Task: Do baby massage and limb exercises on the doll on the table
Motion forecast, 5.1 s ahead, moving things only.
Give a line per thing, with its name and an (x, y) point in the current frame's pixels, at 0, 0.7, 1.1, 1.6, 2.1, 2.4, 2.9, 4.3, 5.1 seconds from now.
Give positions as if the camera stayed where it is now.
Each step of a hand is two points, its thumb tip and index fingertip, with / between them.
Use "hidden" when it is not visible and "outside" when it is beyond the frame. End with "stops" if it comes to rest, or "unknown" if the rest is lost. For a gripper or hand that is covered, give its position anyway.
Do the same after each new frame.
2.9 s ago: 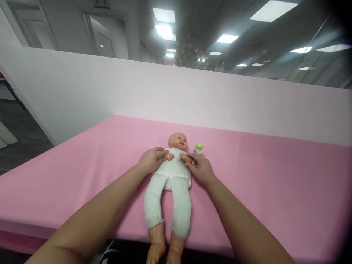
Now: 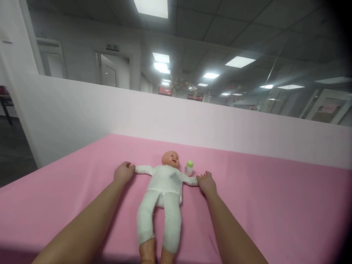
left hand: (133, 166)/(130, 164) (142, 202)/(141, 190) outside/(154, 243) outside/(147, 232) (134, 247)/(138, 219) (141, 226)/(144, 203) (160, 189)/(161, 176) (129, 247)/(136, 220) (154, 193)/(155, 179)
right hand: (198, 176)/(206, 171) (198, 175)/(207, 170) (198, 175)/(205, 172) (197, 175)/(202, 170) (196, 174)/(199, 169) (188, 175)/(191, 165) (178, 183)/(173, 177) (200, 175)/(211, 170) (175, 185)/(172, 180)

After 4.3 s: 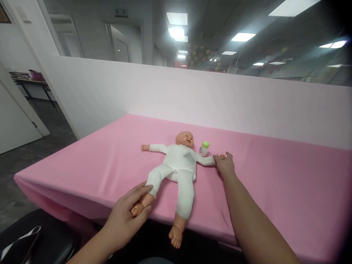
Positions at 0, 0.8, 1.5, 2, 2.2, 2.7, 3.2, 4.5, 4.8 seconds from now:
left hand: (147, 205)/(152, 186) (167, 167)/(168, 155) (165, 165)/(166, 155) (151, 190)/(153, 177) (148, 191)/(151, 179) (163, 168)/(165, 157) (171, 170)/(173, 154) (156, 195)/(158, 175) (169, 170)/(167, 154)
right hand: (214, 155)/(227, 151) (188, 162)/(185, 157) (202, 152)/(203, 145) (210, 157)/(219, 151) (209, 157)/(219, 150) (191, 157)/(188, 151) (190, 159)/(184, 155) (211, 155)/(220, 148) (197, 156)/(201, 149)

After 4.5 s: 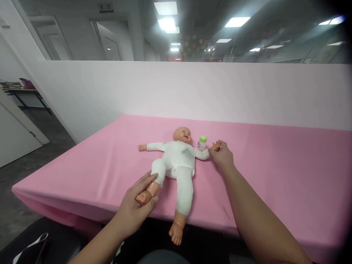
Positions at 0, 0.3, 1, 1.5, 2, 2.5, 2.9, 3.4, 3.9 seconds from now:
left hand: (155, 196)/(155, 175) (166, 170)/(164, 154) (169, 159)/(169, 149) unknown
right hand: (210, 149)/(218, 141) (195, 152)/(198, 144) (192, 158)/(189, 157) (211, 146)/(214, 143) (212, 150)/(217, 146) (189, 154)/(186, 150) (188, 156)/(183, 153) (204, 145)/(209, 140) (211, 150)/(216, 146)

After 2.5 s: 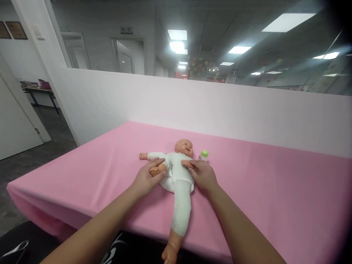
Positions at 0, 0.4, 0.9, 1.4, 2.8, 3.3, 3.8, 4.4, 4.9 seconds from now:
left hand: (164, 174)/(164, 161) (167, 175)/(167, 161) (165, 175)/(164, 161) (148, 210)/(151, 189) (170, 177)/(170, 162) (162, 202)/(163, 180) (166, 191)/(167, 172) (171, 185)/(171, 167) (169, 185)/(169, 167)
right hand: (191, 168)/(188, 163) (189, 169)/(184, 165) (206, 160)/(211, 155) (213, 166)/(218, 162) (199, 162)/(202, 156) (214, 166)/(221, 161) (200, 164)/(206, 153) (190, 170)/(188, 165) (201, 161)/(208, 154)

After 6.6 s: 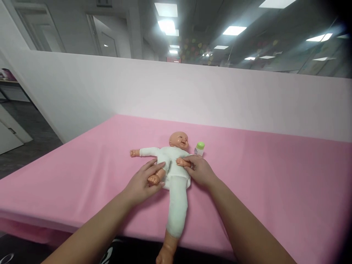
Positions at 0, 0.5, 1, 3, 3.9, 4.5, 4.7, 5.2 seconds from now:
baby doll in white outfit: (175, 169) (174, 170) (173, 169) (171, 170) (174, 170) (173, 171) (171, 176) (175, 176)
left hand: (162, 183)/(163, 163) (151, 209)/(154, 188) (135, 246)/(146, 217) (160, 147)/(159, 144) (169, 158)/(172, 148) (152, 143)/(151, 145) unknown
right hand: (184, 164)/(180, 162) (205, 152)/(209, 144) (210, 155)/(216, 152) (165, 257)/(166, 228) (178, 180)/(176, 170) (182, 251)/(179, 237) outside/(176, 251) (178, 231)/(184, 220)

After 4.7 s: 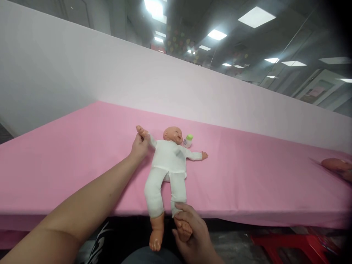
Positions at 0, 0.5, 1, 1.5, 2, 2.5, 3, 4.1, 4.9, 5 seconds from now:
right hand: (179, 228)/(177, 217) (179, 202)/(185, 193) (172, 172)/(172, 165) (177, 174)/(178, 168) (185, 229)/(184, 220) (186, 225)/(185, 216) (171, 179)/(169, 173) (179, 192)/(181, 186) (184, 222)/(185, 212) (185, 218)/(187, 208)

